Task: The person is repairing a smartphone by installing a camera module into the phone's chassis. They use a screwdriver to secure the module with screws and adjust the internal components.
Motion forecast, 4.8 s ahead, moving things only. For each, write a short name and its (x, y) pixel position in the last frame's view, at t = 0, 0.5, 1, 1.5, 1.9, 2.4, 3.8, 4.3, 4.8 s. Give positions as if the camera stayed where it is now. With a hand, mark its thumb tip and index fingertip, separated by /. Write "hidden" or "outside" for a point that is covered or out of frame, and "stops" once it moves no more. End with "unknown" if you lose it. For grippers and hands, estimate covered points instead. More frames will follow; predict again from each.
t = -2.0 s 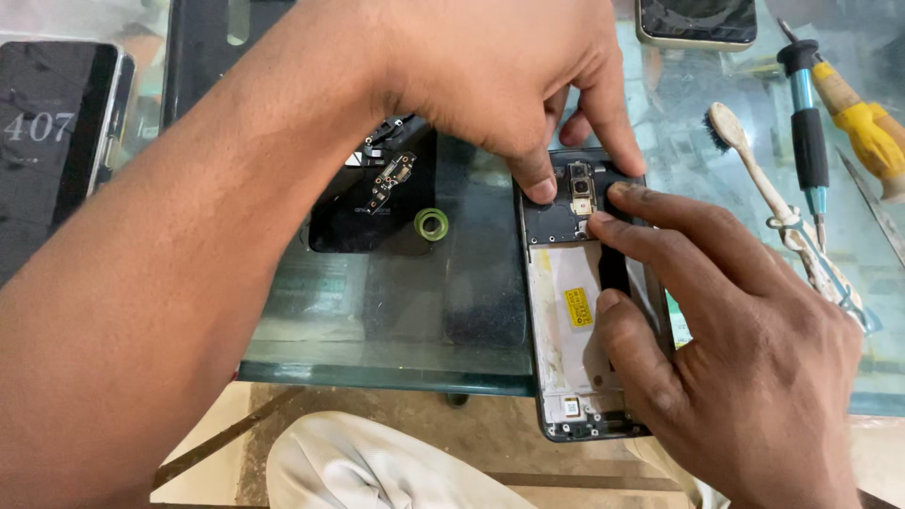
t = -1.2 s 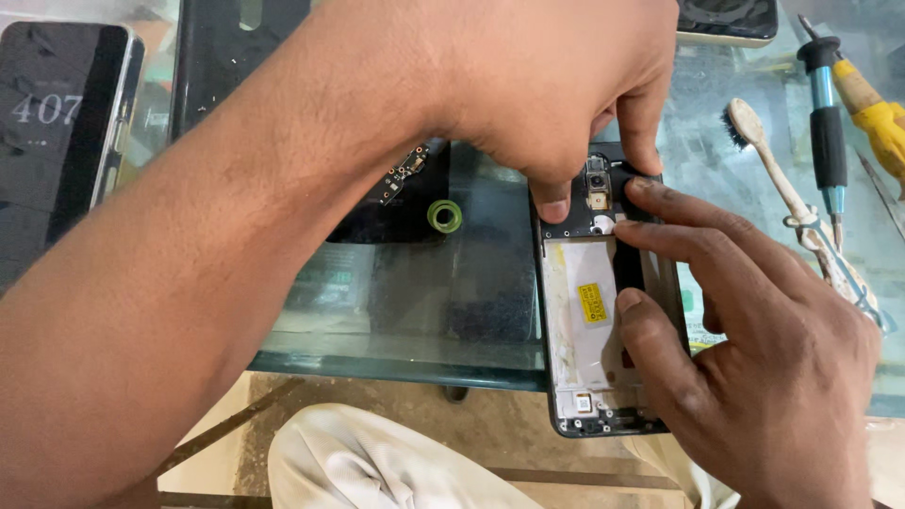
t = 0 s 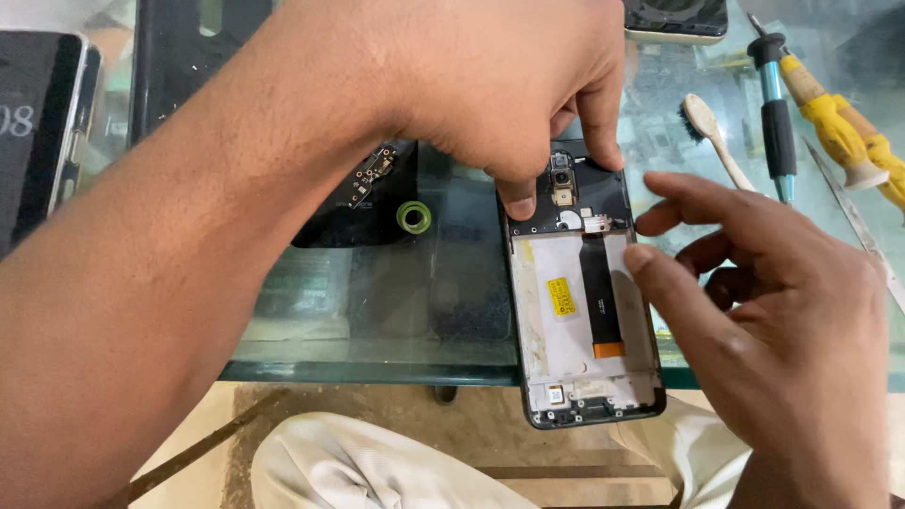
teal and black precision screwdriver: (778, 127) (778, 127) (778, 127) (778, 127) (778, 127) (778, 127) (894, 253) (822, 236) (751, 111)
left hand: (504, 216)/(585, 140) (511, 206)/(607, 147) (513, 213)/(602, 122) (515, 212)/(585, 148) (510, 213)/(578, 152) (507, 212)/(590, 152) (549, 124)/(604, 99) unknown
right hand: (638, 251)/(655, 188) (618, 228)/(644, 177) (612, 231)/(639, 186) (611, 235)/(637, 190) (608, 235)/(620, 193) (856, 239)/(884, 229) (874, 263)/(880, 255) (821, 236)/(818, 227) (770, 142)/(739, 135)

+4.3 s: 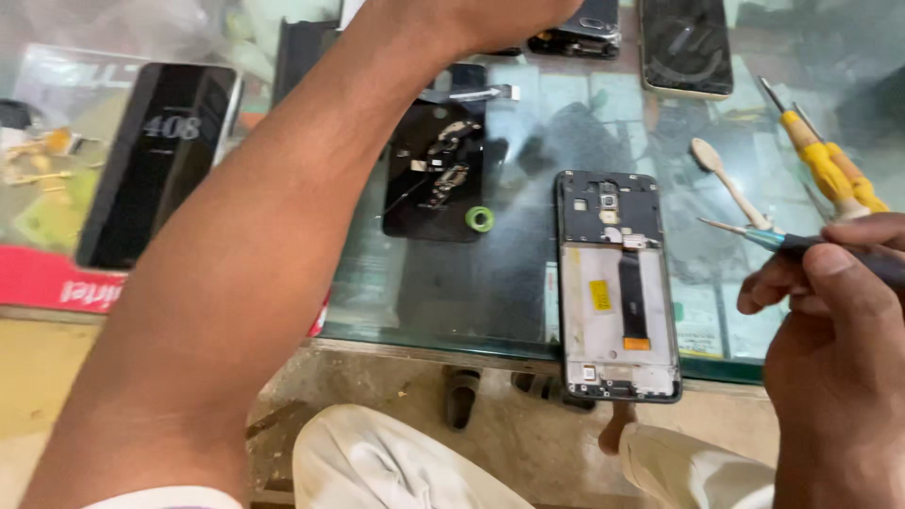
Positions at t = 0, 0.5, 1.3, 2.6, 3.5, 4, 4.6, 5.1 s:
teal and black precision screwdriver: (820, 250) (761, 150) (430, 130) (627, 76) (796, 254) (750, 210) (721, 218) (696, 221)
right hand: (823, 257)/(821, 250) (778, 178)/(751, 172) (421, 151)/(419, 122) (632, 99)/(635, 81) (831, 288)/(809, 291) (783, 244)/(770, 235) (726, 236)/(749, 209) (681, 232)/(706, 220)

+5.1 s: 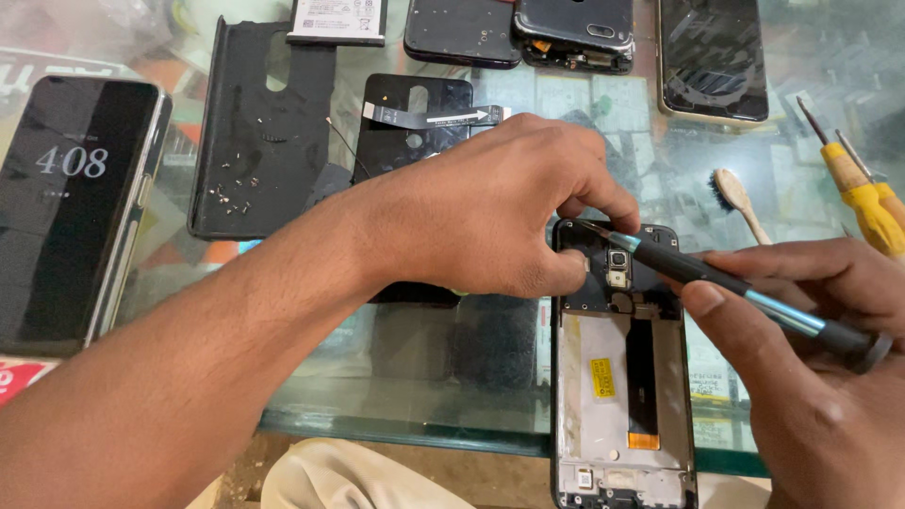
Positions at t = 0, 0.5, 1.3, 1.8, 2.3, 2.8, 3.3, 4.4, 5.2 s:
opened smartphone chassis: (622, 368) (622, 368) (622, 367) (622, 369) (622, 369) (612, 374) (614, 373) (605, 373) (605, 373)
teal and black precision screwdriver: (724, 287) (728, 289) (721, 289) (709, 307) (718, 307) (772, 184) (755, 187) (726, 173) (735, 170)
left hand: (568, 266)/(619, 224) (567, 267)/(617, 231) (570, 271)/(617, 234) (567, 265)/(623, 231) (563, 267)/(617, 212) (570, 270)/(562, 206) (568, 272)/(548, 213) (557, 263)/(535, 213) (555, 261)/(533, 212)
right hand: (701, 289)/(731, 276) (702, 289)/(730, 276) (696, 289)/(726, 278) (678, 312)/(713, 284) (687, 323)/(719, 288) (745, 213)/(756, 168) (754, 207)/(746, 177) (734, 189)/(723, 163) (733, 177)/(728, 162)

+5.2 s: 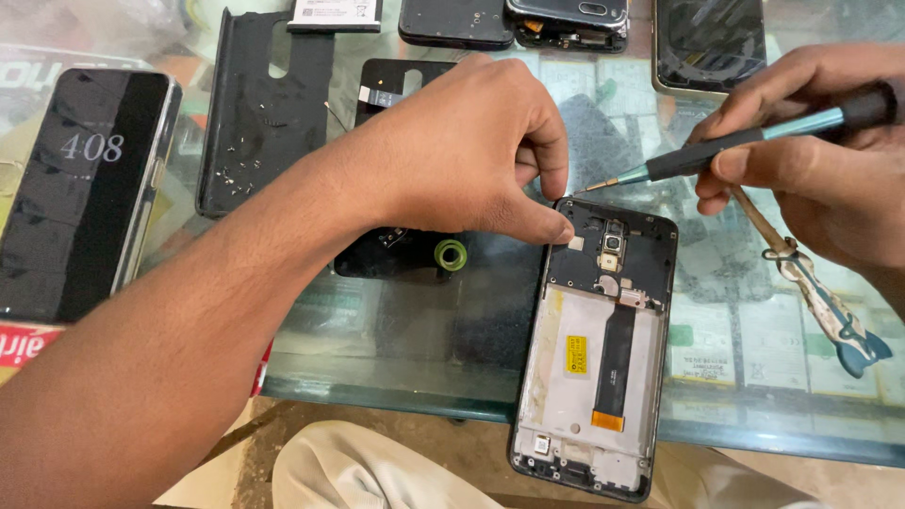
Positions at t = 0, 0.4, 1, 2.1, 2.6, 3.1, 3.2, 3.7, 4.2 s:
teal and black precision screwdriver: (735, 146) (741, 159) (733, 157) (719, 158) (710, 156) stops
left hand: (548, 240)/(528, 192) (547, 237)/(527, 192) (551, 234)/(529, 190) (549, 234)/(527, 191) (551, 236)/(529, 189) (550, 233)/(528, 187) (551, 234)/(529, 187) (560, 238)/(555, 177) (559, 239)/(557, 198)
right hand: (734, 154)/(728, 138) (735, 154)/(751, 133) (712, 146)/(732, 145) (727, 118)/(747, 156) (728, 109)/(756, 161) (724, 107)/(750, 161) (723, 110)/(748, 164) (722, 111)/(741, 160) (718, 114)/(741, 163)

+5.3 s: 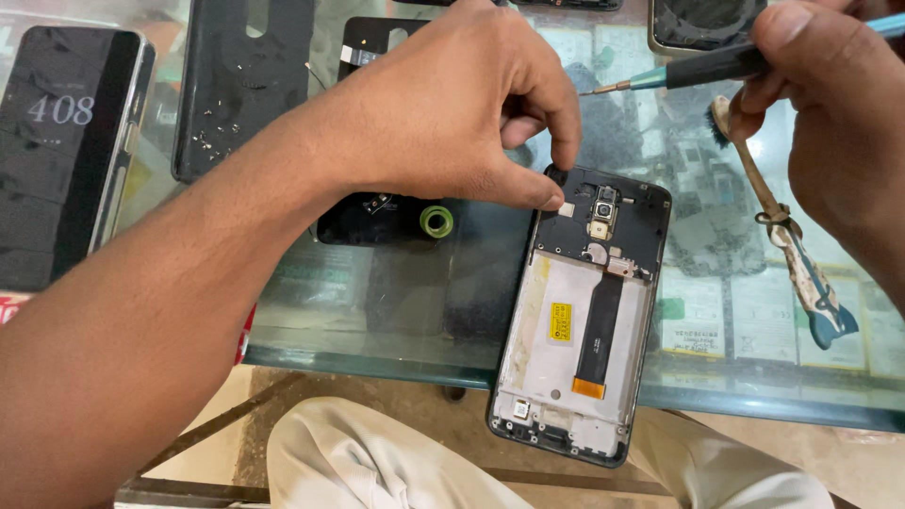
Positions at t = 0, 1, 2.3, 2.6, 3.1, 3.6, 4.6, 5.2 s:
teal and black precision screwdriver: (735, 62) (655, 122) (673, 121) stops
yellow screwdriver with white cap: hidden hidden outside outside (836, 60) (745, 60) (727, 76) (723, 78)
right hand: (791, 55)/(784, 83) (718, 147)/(712, 122) (821, 88)/(847, 78) (802, 55)/(812, 57) (725, 113)/(688, 81) (685, 116)/(672, 79) (683, 110)/(761, 23) (682, 105)/(756, 15)

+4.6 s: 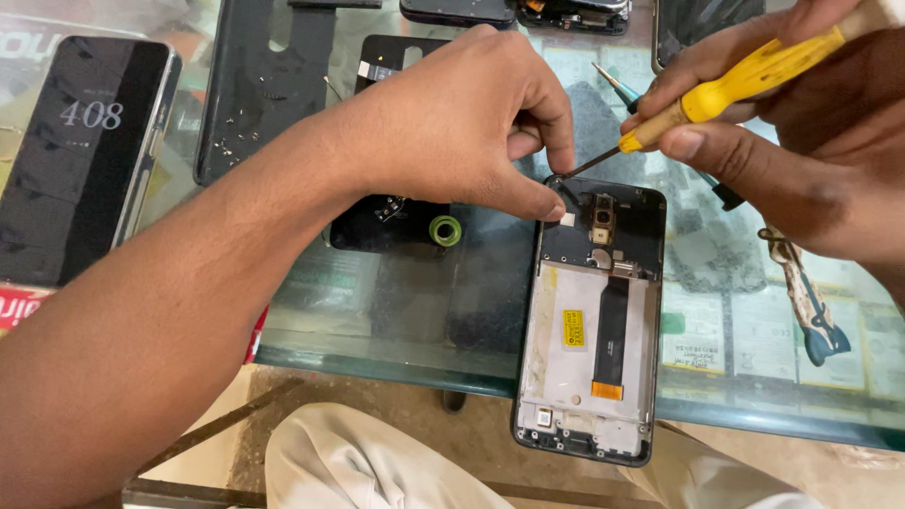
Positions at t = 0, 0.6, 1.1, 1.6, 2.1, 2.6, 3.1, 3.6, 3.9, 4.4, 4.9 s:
yellow screwdriver with white cap: (721, 93) (718, 96) (712, 100) (678, 90) (626, 64) (634, 57) (634, 55) (639, 73) (633, 79) (636, 69) (627, 78)
right hand: (680, 125)/(752, 44) (679, 121)/(747, 37) (661, 145)/(660, 105) (651, 118)/(682, 25) (621, 129)/outside (603, 115)/outside (619, 120)/outside (604, 141)/outside (610, 141)/outside (606, 158)/outside (618, 133)/outside

